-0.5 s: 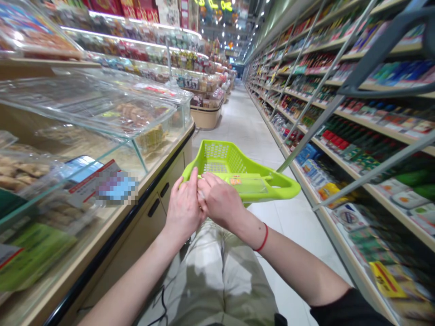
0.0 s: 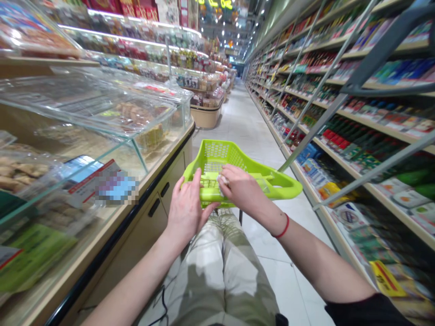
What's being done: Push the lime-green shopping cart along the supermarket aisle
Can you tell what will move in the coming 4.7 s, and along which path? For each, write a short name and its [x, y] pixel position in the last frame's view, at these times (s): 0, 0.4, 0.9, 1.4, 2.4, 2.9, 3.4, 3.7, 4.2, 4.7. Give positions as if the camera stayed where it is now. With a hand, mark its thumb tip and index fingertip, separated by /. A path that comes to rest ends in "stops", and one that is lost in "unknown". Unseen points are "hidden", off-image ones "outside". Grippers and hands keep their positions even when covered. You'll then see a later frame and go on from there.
lime-green shopping cart: [227, 163] [229, 168] [229, 168] [229, 166] [230, 168] [231, 168] stops
small white wipe: [223, 180] [215, 188] [244, 171] [225, 186] [235, 194] [259, 201] [264, 196] [261, 195] [211, 184] [287, 188]
left hand: [217, 201]/[201, 169] [213, 201]/[201, 170] [217, 200]/[203, 169] [213, 200]/[212, 184] [217, 201]/[210, 187] [219, 201]/[209, 188] [219, 201]/[209, 188] [217, 201]/[209, 187] [205, 198]/[205, 188] [210, 198]/[207, 187]
right hand: [220, 178]/[219, 179] [215, 185]/[215, 188] [242, 171]/[244, 177] [225, 184]/[220, 178] [235, 204]/[227, 195] [256, 202]/[256, 190] [259, 200]/[260, 188] [260, 196]/[260, 180] [206, 198]/[203, 182] [283, 188]/[280, 180]

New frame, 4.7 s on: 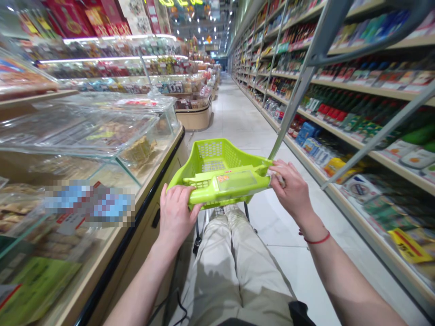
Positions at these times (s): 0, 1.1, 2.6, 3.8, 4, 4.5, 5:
lime-green shopping cart: [219, 166] [221, 164] [232, 166] [225, 170] stops
small white wipe: [275, 176] [266, 167] [204, 177] [202, 177] [190, 176] [209, 181] [207, 183]
left hand: [201, 201]/[195, 190] [187, 177]/[182, 169] [193, 171]/[188, 159] [191, 178]/[185, 174] [186, 176]/[182, 174] [185, 176]/[180, 177] [183, 175]/[176, 177]
right hand: [272, 177]/[267, 169] [262, 166]/[257, 166] [203, 174]/[199, 165] [202, 178]/[197, 172] [190, 177]/[187, 171] [210, 183]/[205, 175] [209, 187]/[203, 177]

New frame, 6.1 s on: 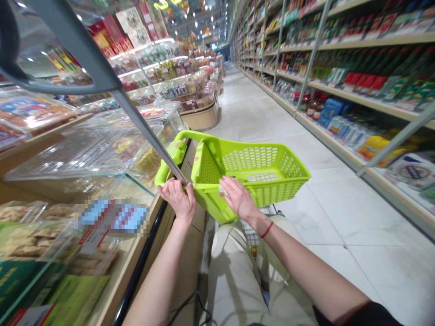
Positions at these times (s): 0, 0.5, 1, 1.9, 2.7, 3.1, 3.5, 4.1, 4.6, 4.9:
small white wipe: [222, 188] [195, 189] [239, 187] [229, 185] [227, 185] [253, 181] [222, 186] [255, 181] [240, 184] [263, 181]
left hand: [189, 184]/[187, 186] [189, 186]/[186, 185] [204, 200]/[181, 184] [223, 193]/[214, 179] [219, 186]/[212, 189] stops
right hand: [226, 194]/[217, 182] [199, 194]/[190, 181] [242, 192]/[236, 178] [232, 190]/[225, 178] [230, 189]/[224, 180] [254, 182]/[249, 178] [224, 189]/[218, 180] [256, 184]/[250, 176] [243, 189]/[237, 179] [265, 184]/[259, 175]

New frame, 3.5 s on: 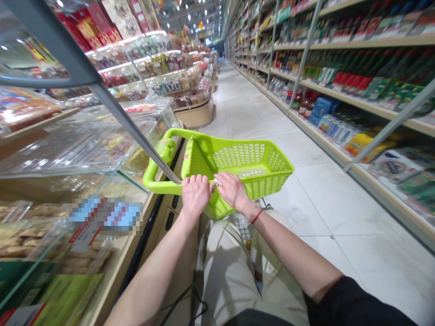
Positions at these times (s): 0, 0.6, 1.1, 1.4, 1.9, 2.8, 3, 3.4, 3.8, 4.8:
small white wipe: [217, 182] [249, 176] [234, 180] [257, 177] [240, 179] [219, 182] [239, 181] [233, 182] [251, 180] [267, 176]
left hand: [213, 183]/[206, 185] [214, 183]/[205, 185] [214, 183]/[204, 185] [213, 184]/[204, 186] [212, 182]/[203, 185] [210, 171]/[192, 164] [210, 171]/[193, 164] [213, 172]/[198, 164] [218, 181]/[211, 168] [206, 187]/[206, 179]
right hand: [218, 185]/[213, 176] [249, 180]/[244, 172] [237, 185]/[231, 175] [258, 179]/[252, 171] [243, 183]/[238, 174] [221, 187]/[216, 177] [243, 186]/[236, 176] [236, 185]/[229, 175] [253, 183]/[247, 174] [266, 177]/[263, 171]

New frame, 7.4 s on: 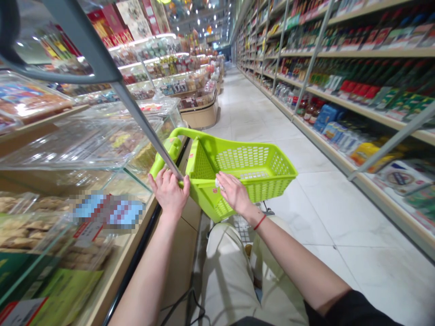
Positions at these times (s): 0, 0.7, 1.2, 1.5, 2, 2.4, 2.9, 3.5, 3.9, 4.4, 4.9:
small white wipe: [218, 182] [223, 181] [248, 179] [238, 180] [255, 179] [248, 177] [267, 176] [252, 180] [279, 178] [267, 182] [285, 183]
left hand: [187, 178]/[183, 178] [186, 178]/[183, 176] [186, 178]/[178, 169] [214, 190]/[202, 170] [222, 189]/[216, 173] [224, 190]/[216, 174] [225, 191]/[217, 174] [227, 194]/[217, 177] [227, 196]/[217, 178] [225, 199]/[216, 181] [225, 201]/[214, 183]
right hand: [221, 189]/[215, 176] [226, 188]/[220, 174] [249, 184]/[243, 174] [238, 183]/[234, 173] [258, 182]/[252, 172] [251, 181]/[247, 171] [269, 181]/[263, 170] [254, 183]/[248, 174] [279, 180]/[275, 173] [269, 187]/[264, 176] [286, 185]/[282, 176]

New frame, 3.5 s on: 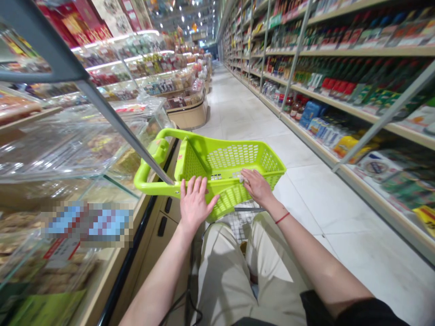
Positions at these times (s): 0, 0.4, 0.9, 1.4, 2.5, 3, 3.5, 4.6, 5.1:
small white wipe: [243, 178] [269, 175] [258, 180] [275, 179] [293, 175] [284, 182] [258, 183] [255, 186] [244, 189]
left hand: [218, 195]/[207, 178] [218, 197]/[207, 179] [216, 200]/[206, 183] [216, 203]/[205, 185] stops
right hand: [245, 182]/[239, 173] [269, 177]/[264, 170] [259, 185]/[254, 174] [275, 182]/[271, 173] [298, 172]/[294, 163] [286, 191]/[281, 176] [264, 193]/[253, 182] [262, 195]/[251, 180] [251, 197]/[239, 183]

